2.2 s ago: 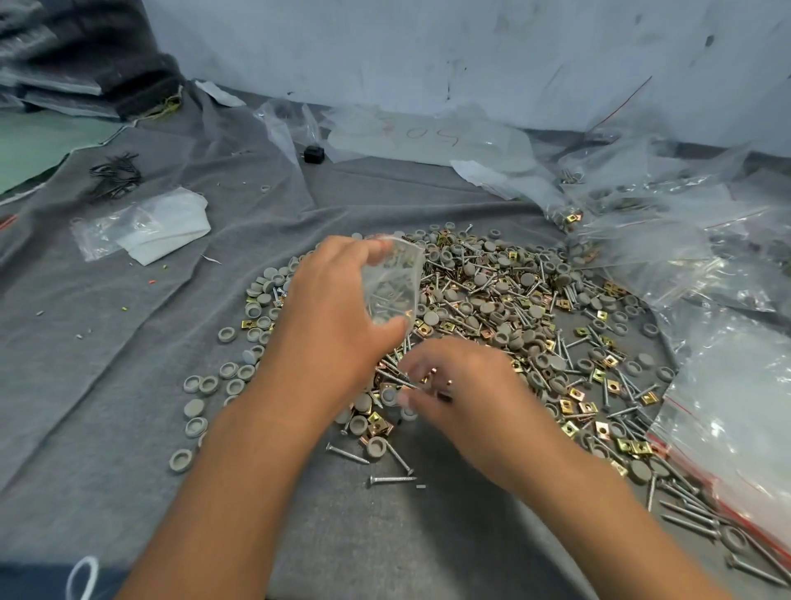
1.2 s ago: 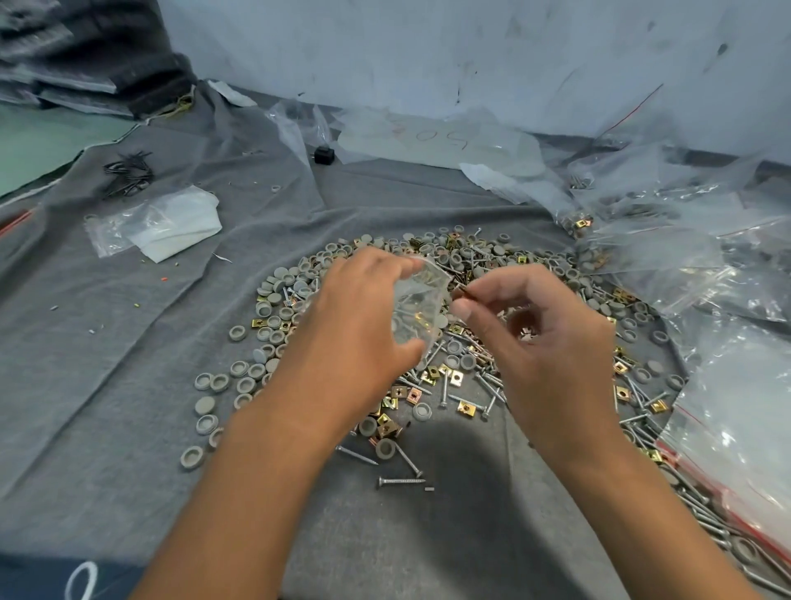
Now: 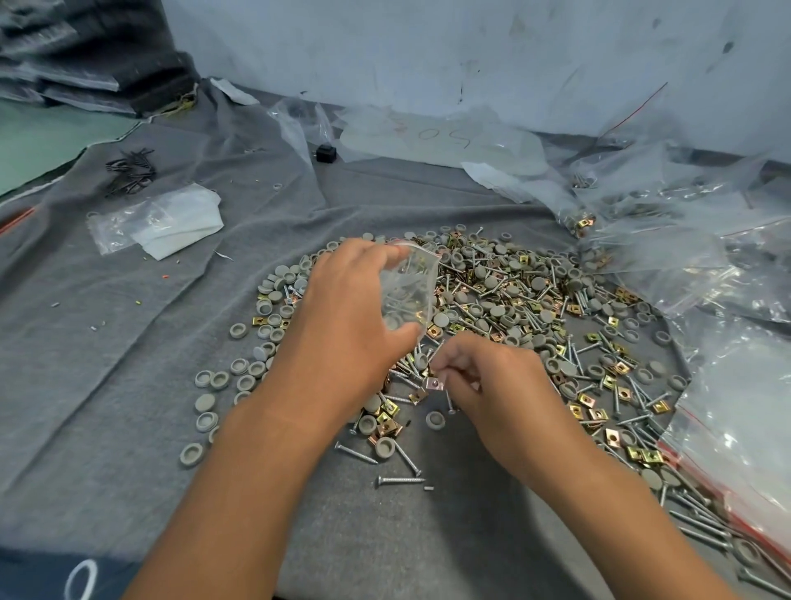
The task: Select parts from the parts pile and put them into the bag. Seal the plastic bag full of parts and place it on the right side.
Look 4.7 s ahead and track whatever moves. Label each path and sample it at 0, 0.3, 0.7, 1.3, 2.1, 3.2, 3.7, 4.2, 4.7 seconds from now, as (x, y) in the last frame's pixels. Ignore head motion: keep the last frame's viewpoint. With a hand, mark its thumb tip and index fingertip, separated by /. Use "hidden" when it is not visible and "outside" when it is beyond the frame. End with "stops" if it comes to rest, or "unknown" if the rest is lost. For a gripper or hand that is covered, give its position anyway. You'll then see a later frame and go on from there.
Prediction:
clear zip bag with red seal: (407, 289) (419, 299) (411, 291) (407, 286) (418, 301) (416, 297) (460, 319) (494, 321) (529, 326)
copper square clip nut: (435, 384) (457, 294) hidden hidden hidden hidden hidden hidden hidden
brass square clip nut: hidden hidden hidden (387, 429) (424, 318) hidden hidden hidden hidden
left hand: (420, 321)/(407, 238) (436, 335)/(425, 247) (424, 323)/(414, 240) (418, 317)/(405, 238) (437, 333)/(428, 251) (431, 329)/(421, 247) (477, 357)/(478, 265) (567, 346)/(545, 270) (543, 311)/(501, 247)
right hand: (445, 370)/(432, 371) (462, 296)/(472, 284) (410, 401)/(409, 383) (383, 426)/(375, 413) (441, 316)/(441, 303) (455, 333)/(447, 339) (490, 297)/(486, 278) (550, 284)/(531, 271) (635, 278)/(644, 248)

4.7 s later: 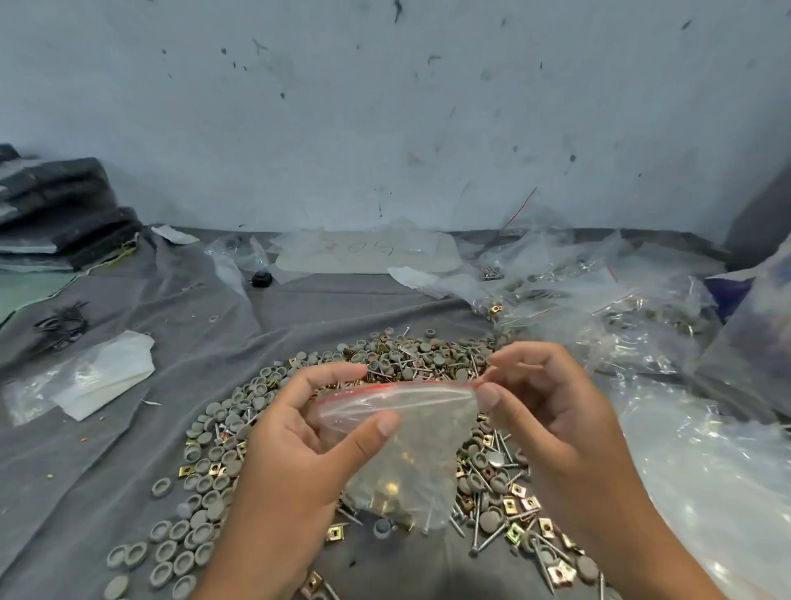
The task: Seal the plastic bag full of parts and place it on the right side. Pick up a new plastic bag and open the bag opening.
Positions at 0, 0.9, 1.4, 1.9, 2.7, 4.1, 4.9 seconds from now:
clear zip bag with red seal: (405, 452) (433, 451) (425, 456) (437, 459) (431, 457) (525, 299) (525, 299)
left hand: (410, 438)/(376, 381) (391, 410)/(351, 372) (421, 426)/(362, 366) (431, 414)/(362, 363) (399, 422)/(354, 379) (323, 354)/(321, 343) (475, 443)/(476, 421)
right hand: (481, 393)/(485, 365) (476, 390)/(507, 357) (457, 409)/(485, 356) (449, 412)/(484, 354) (473, 396)/(453, 360) (602, 392)/(610, 376) (496, 365)/(460, 371)

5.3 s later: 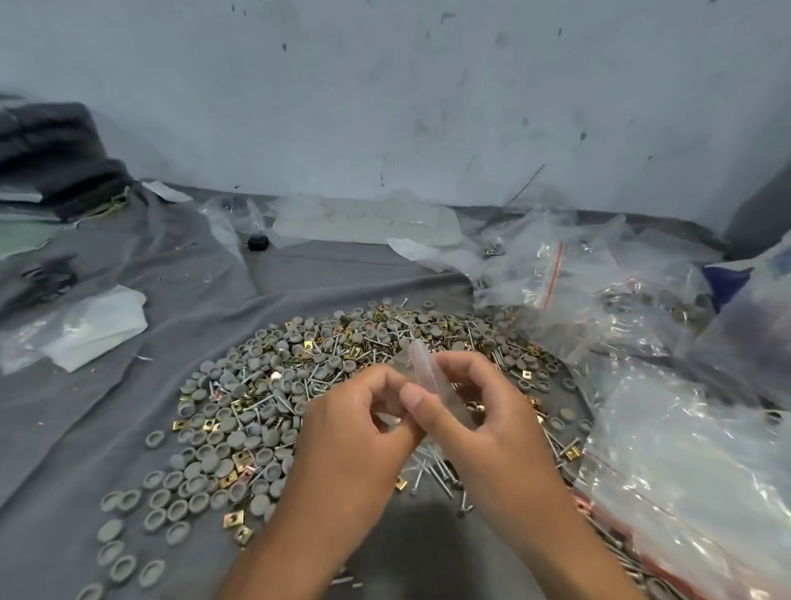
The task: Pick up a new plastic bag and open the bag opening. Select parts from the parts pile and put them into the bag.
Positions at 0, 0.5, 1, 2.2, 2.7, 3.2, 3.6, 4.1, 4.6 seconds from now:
clear zip bag with red seal: (426, 377) (405, 391) (369, 355) (401, 402) (408, 411) (387, 387) (390, 397) (392, 400) (403, 413)
left hand: (439, 400)/(431, 403) (422, 393)/(401, 389) (353, 385)/(381, 365) (418, 428)/(418, 375) (431, 437)/(427, 369) (406, 409)/(391, 342) (403, 425)/(398, 354) (407, 428)/(402, 354) (420, 435)/(419, 363)
right hand: (409, 391)/(415, 373) (430, 382)/(422, 393) (422, 449)/(435, 444) (443, 392)/(434, 360) (422, 397)/(437, 385) (441, 471)/(449, 462) (430, 439)/(438, 442) (443, 430)/(443, 428) (418, 418)/(409, 393)

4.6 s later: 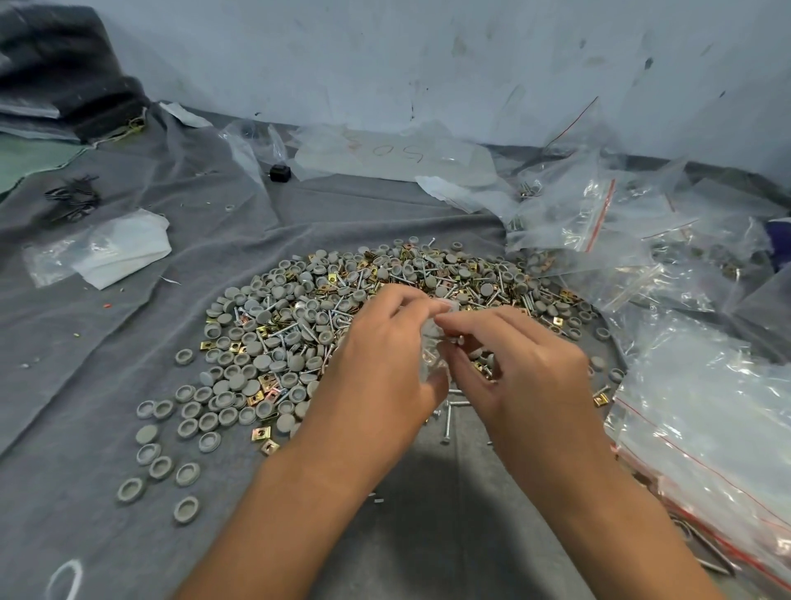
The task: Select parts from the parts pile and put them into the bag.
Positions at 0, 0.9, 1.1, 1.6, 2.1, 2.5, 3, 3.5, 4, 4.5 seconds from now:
clear zip bag with red seal: (431, 344) (371, 263) (386, 306) (411, 331) (412, 333) (376, 285) (378, 295) (403, 317) (347, 267) (336, 275)
silver screw: hidden hidden (417, 430) (429, 328) (418, 336) hidden hidden hidden hidden hidden
grey plastic cap: hidden hidden hidden hidden hidden hidden (401, 355) (418, 317) hidden hidden
grey plastic cap: hidden (390, 418) (390, 418) (390, 418) (390, 418) (390, 418) (390, 418) (390, 418) (386, 419) (387, 389)
left hand: (448, 367)/(451, 294) (381, 287)/(349, 222) (402, 324)/(390, 269) (426, 348)/(424, 284) (423, 350)/(422, 285) (389, 313)/(369, 252) (390, 324)/(381, 262) (415, 337)/(418, 269) (342, 279)/(345, 217) (318, 280)/(338, 233)
right hand: (447, 349)/(441, 323) (425, 401)/(414, 397) (415, 411)/(426, 412) (444, 341)/(441, 342) (423, 337)/(431, 306) (412, 366)/(395, 332) (410, 355)/(402, 345) (406, 321)/(415, 298) (378, 406)/(387, 404) (365, 414)/(376, 404)

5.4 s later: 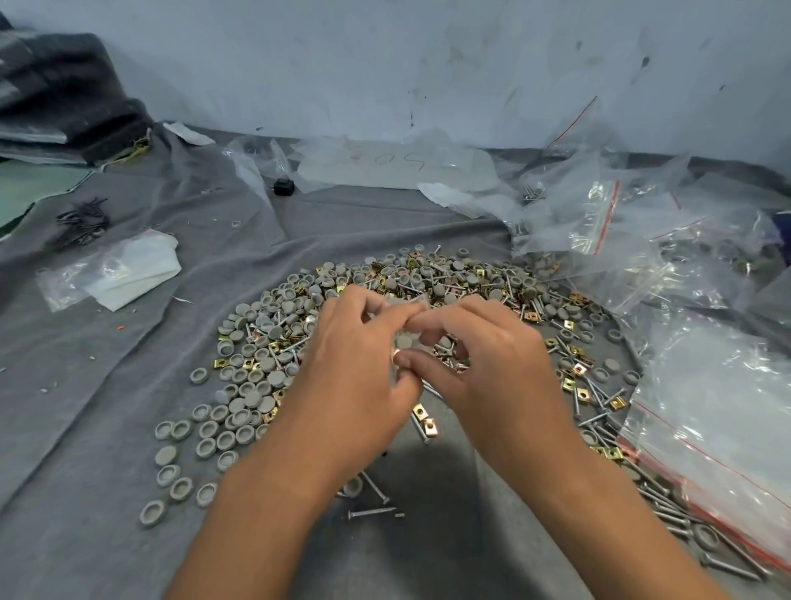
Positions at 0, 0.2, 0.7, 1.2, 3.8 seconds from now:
clear zip bag with red seal: (407, 334) (394, 326) (393, 324) (401, 331) (326, 309)
left hand: (416, 356)/(430, 287) (404, 339)/(405, 272) (404, 339)/(402, 272) (412, 343)/(414, 273) (281, 299)/(250, 289)
right hand: (404, 349)/(410, 328) (435, 342)/(434, 331) (422, 432)/(422, 416) (443, 337)/(430, 322) (398, 359)/(385, 351)

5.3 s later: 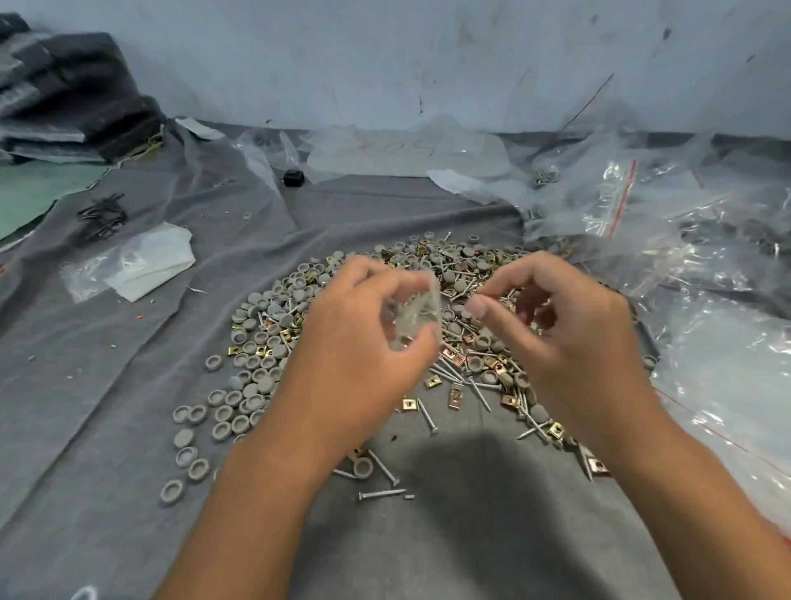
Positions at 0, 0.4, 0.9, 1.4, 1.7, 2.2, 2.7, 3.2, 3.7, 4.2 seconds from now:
clear zip bag with red seal: (417, 315) (369, 285) (426, 334) (425, 330) (386, 288) (367, 286) (384, 297) (405, 326) (358, 283) (359, 283)
copper square clip nut: (456, 396) (463, 392) (438, 320) (445, 317) hidden hidden hidden hidden hidden hidden
brass square clip nut: hidden hidden hidden hidden (428, 380) (415, 384) (421, 296) hidden hidden hidden
left hand: (440, 320)/(438, 278) (386, 287)/(378, 246) (458, 341)/(458, 303) (457, 337)/(459, 298) (402, 294)/(395, 253) (380, 287)/(370, 249) (402, 302)/(394, 255) (436, 321)/(434, 283) (373, 288)/(360, 246) (372, 287)/(358, 247)
right hand: (463, 306)/(478, 303) (442, 397)/(451, 386) (436, 332)/(438, 298) (437, 329)/(440, 298) (447, 341)/(435, 323) (413, 385)/(404, 378) (426, 303)/(426, 298) (417, 305)/(416, 301) (400, 385)/(397, 389) (376, 419)/(375, 413)

